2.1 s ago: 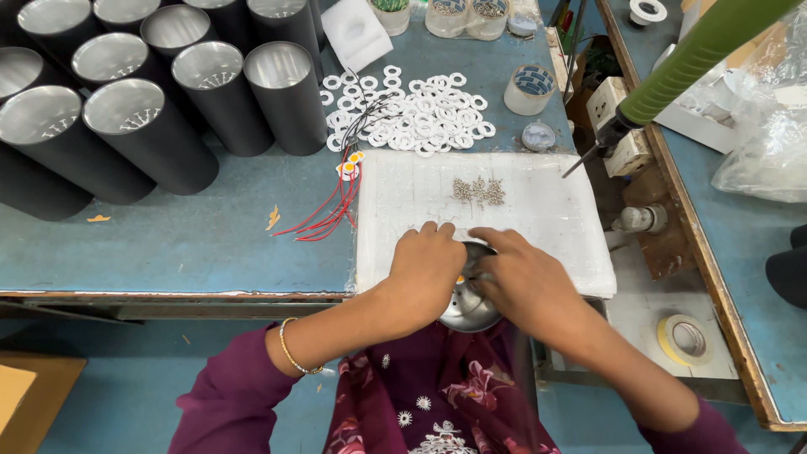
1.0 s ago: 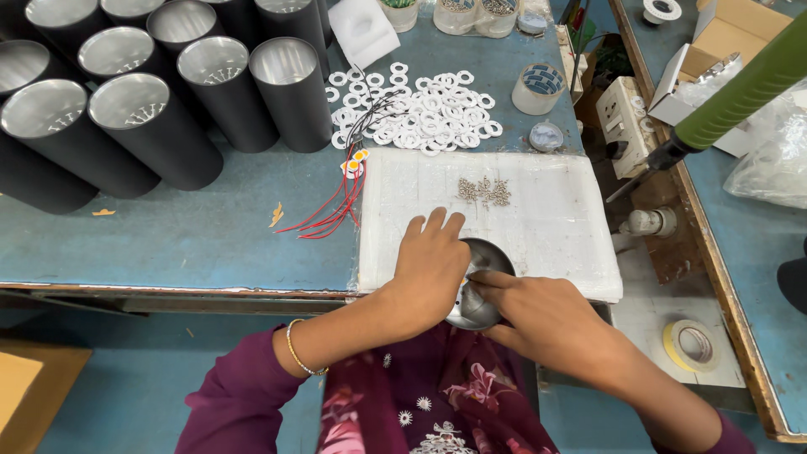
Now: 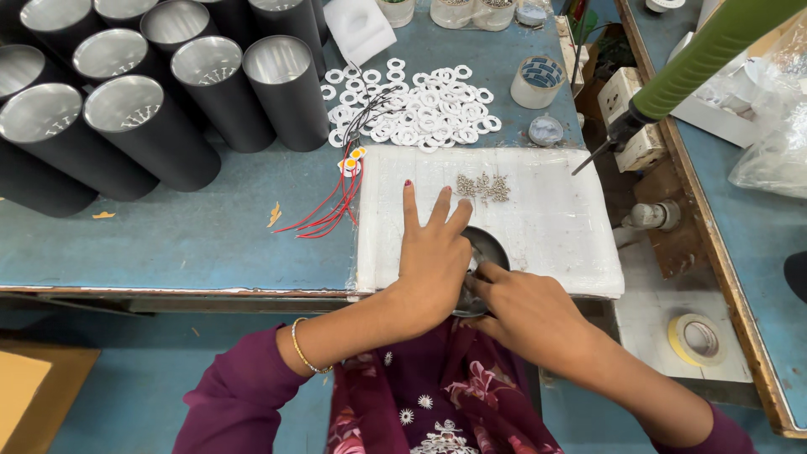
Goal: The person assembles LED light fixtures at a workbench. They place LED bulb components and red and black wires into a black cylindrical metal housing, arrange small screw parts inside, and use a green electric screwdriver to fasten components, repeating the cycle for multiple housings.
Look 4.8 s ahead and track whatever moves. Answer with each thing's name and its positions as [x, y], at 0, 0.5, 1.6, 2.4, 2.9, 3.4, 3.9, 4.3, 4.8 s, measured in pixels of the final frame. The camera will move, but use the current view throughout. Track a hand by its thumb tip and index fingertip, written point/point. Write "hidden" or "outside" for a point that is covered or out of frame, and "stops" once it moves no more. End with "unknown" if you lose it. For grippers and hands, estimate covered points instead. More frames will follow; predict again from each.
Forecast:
black cylindrical metal housing: [477, 274] [473, 272] [456, 266] [458, 270] [455, 265] [440, 267] [456, 260] [460, 269] [477, 269]
white plastic ring: hidden hidden hidden [441, 130] [470, 161] [441, 264] [446, 268] [453, 265] hidden
left hand: [451, 273]/[450, 253] [448, 276]/[449, 259] [447, 317]/[439, 225] [445, 320]/[436, 227] [444, 314]/[433, 224] [442, 313]/[432, 224] [446, 311]/[434, 224] [459, 285]/[464, 236] [457, 269]/[461, 256]
right hand: [474, 326]/[475, 282] [481, 329]/[464, 281] [490, 304]/[468, 265] [431, 135]/[434, 113] [471, 187]/[471, 153] [443, 281]/[440, 250] [487, 281]/[492, 229] [450, 312]/[449, 271] [447, 309]/[453, 257]

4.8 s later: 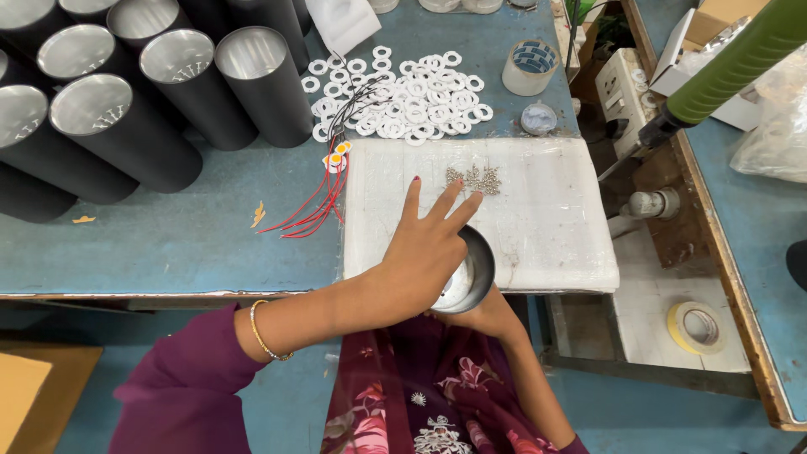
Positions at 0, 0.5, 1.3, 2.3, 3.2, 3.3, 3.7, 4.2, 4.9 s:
small silver screw: hidden hidden hidden hidden hidden hidden hidden [485, 188] [553, 183]
left hand: [436, 273]/[441, 259] [440, 265]/[442, 255] [431, 270]/[442, 259] [436, 267]/[443, 257] [437, 253]/[446, 241] [437, 252]/[447, 240] [443, 249]/[450, 242] [438, 251]/[446, 244] [437, 255]/[445, 248]
right hand: [430, 312]/[436, 258] [432, 315]/[437, 260] [430, 317]/[441, 248] [430, 314]/[440, 247] [436, 308]/[435, 261] [437, 307]/[438, 255] [515, 196]/[510, 184] [488, 196]/[486, 188] [558, 182]/[549, 175]

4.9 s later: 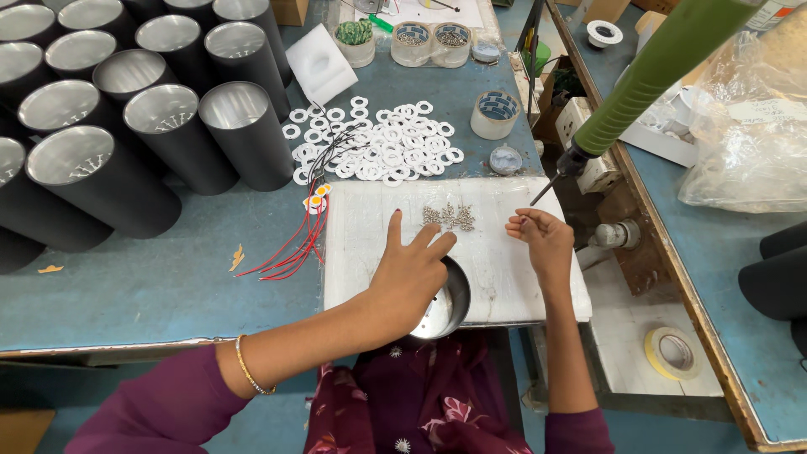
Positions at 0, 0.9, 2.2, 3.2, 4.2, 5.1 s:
black cylindrical metal housing: [439, 299] [438, 306] [432, 305] [431, 302] [414, 299] [423, 267]
green electric screwdriver: [637, 86] [719, 106] [585, 292] [550, 276] [712, 173] [693, 188]
yellow LED chip with wires: hidden hidden hidden hidden [412, 297] [419, 271]
white plastic ring: hidden hidden hidden hidden [412, 297] [419, 271]
small silver screw: [521, 219] [588, 238] hidden hidden hidden hidden
left hand: [415, 292]/[423, 284] [416, 299]/[424, 291] [408, 300]/[413, 286] [414, 296]/[417, 285] [394, 266]/[430, 266] [452, 225]/[455, 217]
right hand: [525, 218]/[517, 212] [585, 238]/[592, 235] [533, 278]/[558, 253] [452, 262]/[484, 246] [669, 163]/[692, 159] [632, 196]/[648, 197]

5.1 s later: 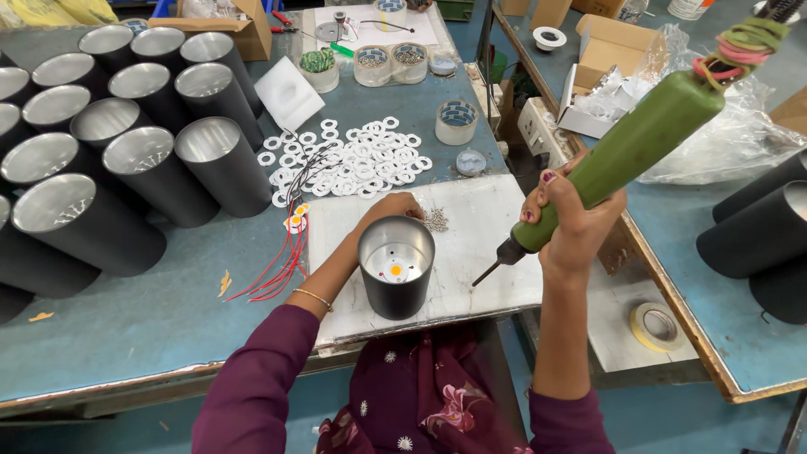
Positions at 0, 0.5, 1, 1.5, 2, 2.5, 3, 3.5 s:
black cylindrical metal housing: [396, 266] [396, 266] [396, 266] [396, 266] [396, 266] [396, 266] [390, 260] [375, 253]
green electric screwdriver: [612, 164] [647, 165] [619, 254] [590, 261] [578, 253] [575, 245] [640, 258] [590, 256]
yellow LED chip with wires: [396, 270] [396, 270] [396, 270] [396, 270] [396, 270] [396, 270] [391, 270] [376, 267]
white plastic ring: [396, 270] [396, 270] [396, 270] [396, 270] [396, 270] [396, 270] [391, 270] [376, 267]
small silver screw: hidden [387, 184] [426, 332] [426, 342] [419, 343] [400, 340] [440, 322] [464, 313]
left hand: [423, 226]/[425, 218] [402, 181]/[405, 180] [424, 340]/[419, 333] [423, 350]/[418, 342] [418, 349]/[413, 342] [427, 353]/[385, 302] [418, 291]/[338, 252] [405, 291]/[327, 233]
right hand: [552, 175]/[567, 174] [579, 185]/[597, 175] [664, 224]/[657, 210] [609, 243]/[609, 220] [592, 238]/[591, 220] [579, 228]/[581, 208] [692, 211]/[675, 211] [617, 214]/[611, 217]

